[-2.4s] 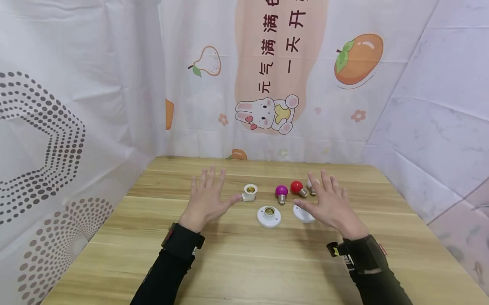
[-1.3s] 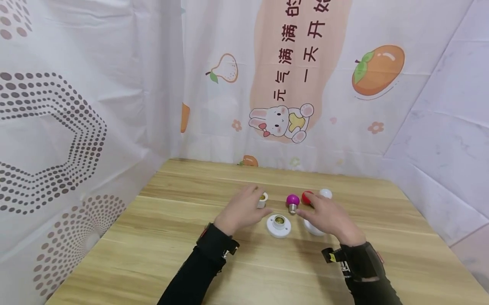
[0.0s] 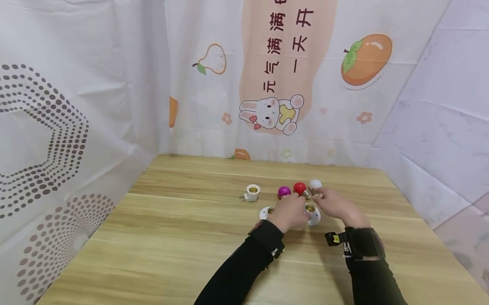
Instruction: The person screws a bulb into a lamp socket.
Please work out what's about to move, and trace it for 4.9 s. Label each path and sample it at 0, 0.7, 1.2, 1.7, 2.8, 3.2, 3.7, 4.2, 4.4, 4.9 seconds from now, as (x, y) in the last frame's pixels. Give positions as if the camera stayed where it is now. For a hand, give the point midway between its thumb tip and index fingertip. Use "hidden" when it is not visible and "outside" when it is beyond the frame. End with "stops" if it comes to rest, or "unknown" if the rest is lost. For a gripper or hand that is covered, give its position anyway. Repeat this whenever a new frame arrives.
white light bulb: (315, 186) (315, 186) (314, 183) (316, 186) (308, 178) (297, 181) (288, 182) (285, 184) (283, 184) (280, 185)
round white lamp socket: (311, 214) (310, 213) (310, 212) (310, 214) (283, 189) (265, 183) (259, 182) (261, 181) (261, 182) (260, 176)
left hand: (311, 213) (318, 219) (317, 219) (316, 221) (289, 192) (270, 185) (263, 183) (265, 184) (267, 185) (268, 176)
right hand: (318, 195) (319, 179) (317, 178) (321, 187) (310, 180) (295, 180) (285, 181) (283, 186) (280, 184) (277, 182)

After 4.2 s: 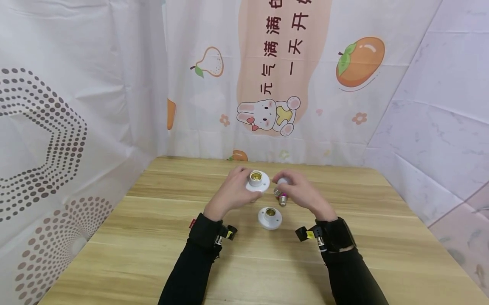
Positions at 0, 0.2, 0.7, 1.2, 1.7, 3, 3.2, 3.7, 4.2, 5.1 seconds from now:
white light bulb: (282, 184) (280, 184) (278, 184) (272, 189) (284, 181) (280, 176) stops
round white lamp socket: (258, 181) (259, 182) (258, 176) (254, 170) (252, 169) (258, 175) stops
left hand: (263, 184) (264, 185) (266, 176) (260, 167) (256, 165) (263, 170) stops
right hand: (280, 186) (278, 185) (275, 182) (268, 188) (280, 180) (282, 176) stops

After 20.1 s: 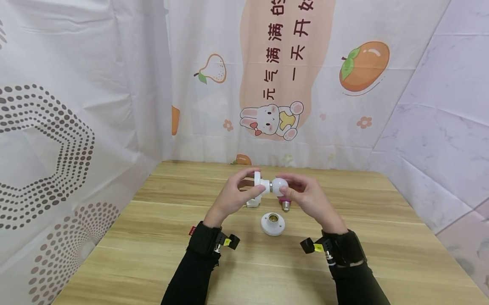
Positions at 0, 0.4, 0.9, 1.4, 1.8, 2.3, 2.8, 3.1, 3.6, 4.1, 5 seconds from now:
white light bulb: (279, 186) (278, 186) (274, 178) (276, 175) (276, 171) (272, 167) (272, 169) (277, 172) (290, 178) (304, 189) (314, 210)
round white lamp socket: (261, 186) (260, 185) (256, 181) (259, 181) (260, 180) (262, 181) (268, 185) (275, 188) (290, 192) (303, 202) (313, 222)
left hand: (268, 180) (266, 178) (262, 174) (263, 177) (263, 176) (264, 180) (270, 187) (278, 189) (294, 195) (310, 206) (319, 230)
right hand: (283, 184) (283, 181) (278, 189) (261, 197) (266, 192) (273, 186) (278, 190) (285, 190) (298, 194) (312, 206) (321, 231)

